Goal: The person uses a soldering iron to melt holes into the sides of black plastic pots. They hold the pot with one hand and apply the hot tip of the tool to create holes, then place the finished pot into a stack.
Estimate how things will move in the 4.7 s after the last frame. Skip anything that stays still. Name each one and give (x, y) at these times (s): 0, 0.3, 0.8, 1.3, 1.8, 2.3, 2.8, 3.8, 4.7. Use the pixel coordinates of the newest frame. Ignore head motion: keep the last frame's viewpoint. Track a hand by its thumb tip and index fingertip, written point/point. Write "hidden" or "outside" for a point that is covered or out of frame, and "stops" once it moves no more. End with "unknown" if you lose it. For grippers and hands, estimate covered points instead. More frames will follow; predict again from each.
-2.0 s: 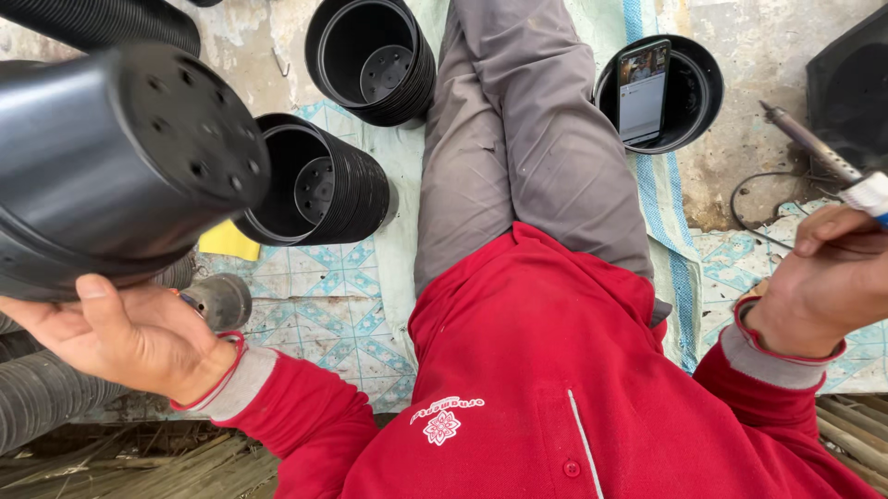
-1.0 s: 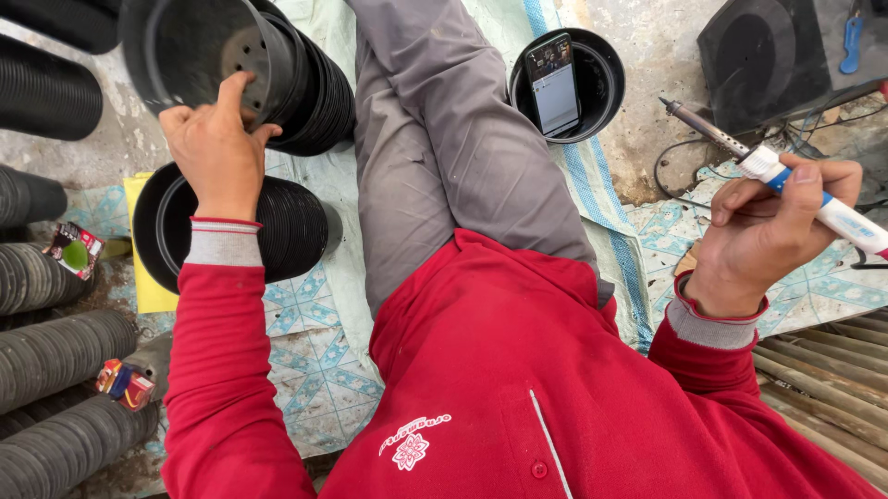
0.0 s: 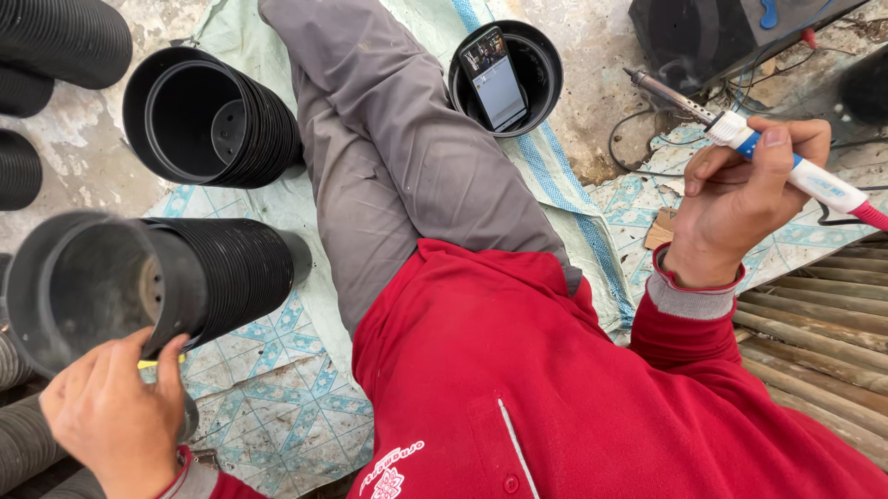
white and blue soldering iron: (742, 139) (744, 139) (744, 139) (743, 132) (750, 133) (753, 132) (518, 231) (425, 199) (528, 235)
dusty gray-black plastic pot: (108, 291) (132, 286) (134, 288) (136, 286) (135, 287) (86, 301) (307, 267) (362, 222) (362, 177)
black plastic pot: hidden hidden hidden hidden hidden (151, 286) (382, 271) (392, 269) (392, 229)
left hand: (176, 351)/(143, 356) (219, 322)/(184, 323) (219, 314)/(191, 321) (227, 313)/(195, 317) (215, 309)/(193, 318) (181, 324)/(153, 339) (309, 344)/(294, 330) (390, 271)/(361, 251) (349, 192)/(348, 218)
right hand: (786, 130)/(756, 145) (787, 131)/(758, 147) (785, 137)/(760, 150) (786, 138)/(760, 142) (793, 137)/(765, 144) (797, 131)/(770, 140) (546, 263)/(538, 213) (427, 207)/(428, 187) (537, 239)/(534, 224)

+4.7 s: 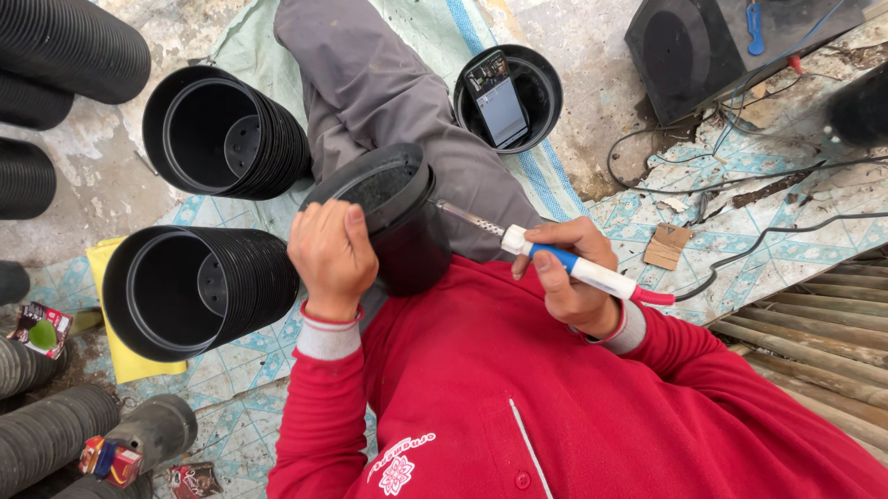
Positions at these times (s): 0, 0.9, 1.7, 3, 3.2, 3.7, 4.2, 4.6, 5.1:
white and blue soldering iron: (530, 247) (546, 244) (546, 241) (542, 241) (543, 242) (539, 241) (502, 234) (504, 234) (494, 239)
dusty gray-black plastic pot: (370, 190) (378, 184) (377, 184) (380, 184) (379, 184) (375, 178) stops
left hand: (357, 203)/(355, 229) (360, 189)/(356, 213) (362, 191)/(357, 216) (406, 243)/(394, 188) (405, 243)/(392, 188) (401, 232)/(387, 174) stops
right hand: (539, 250)/(535, 236) (556, 243)/(550, 234) (556, 240)/(551, 231) (552, 238)/(548, 231) (552, 239)/(548, 232) (549, 238)/(545, 231) (505, 231)/(504, 223) (505, 230)/(504, 222) (487, 238)/(494, 229)

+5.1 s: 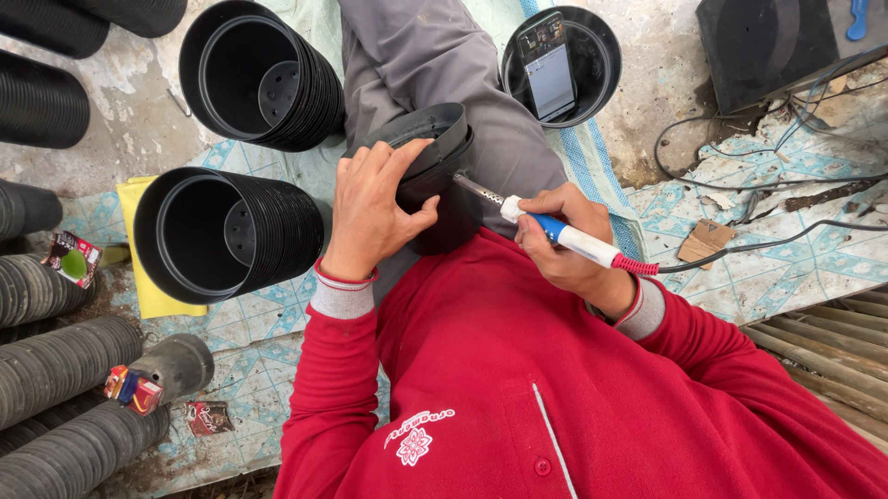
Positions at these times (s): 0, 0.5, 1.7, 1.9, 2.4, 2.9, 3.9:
white and blue soldering iron: (530, 218) (525, 214) (548, 101) (497, 141) (562, 189) (584, 213) (537, 220)
dusty gray-black plastic pot: (418, 139) (417, 139) (453, 174) (436, 183) (408, 151) (415, 145) (418, 142)
black plastic pot: (436, 194) (437, 195) (455, 253) (445, 248) (431, 207) (437, 200) (435, 199)
left hand: (433, 200)/(426, 142) (433, 203)/(427, 147) (364, 244)/(349, 152) (433, 275)/(391, 183) (446, 209)/(406, 162) (441, 209)/(421, 144) (444, 201)/(428, 138)
right hand: (522, 216)/(531, 207) (513, 209)/(526, 204) (564, 100)/(554, 90) (510, 146)/(514, 129) (575, 198)/(576, 177) (600, 219)/(597, 203) (541, 223)/(543, 210)

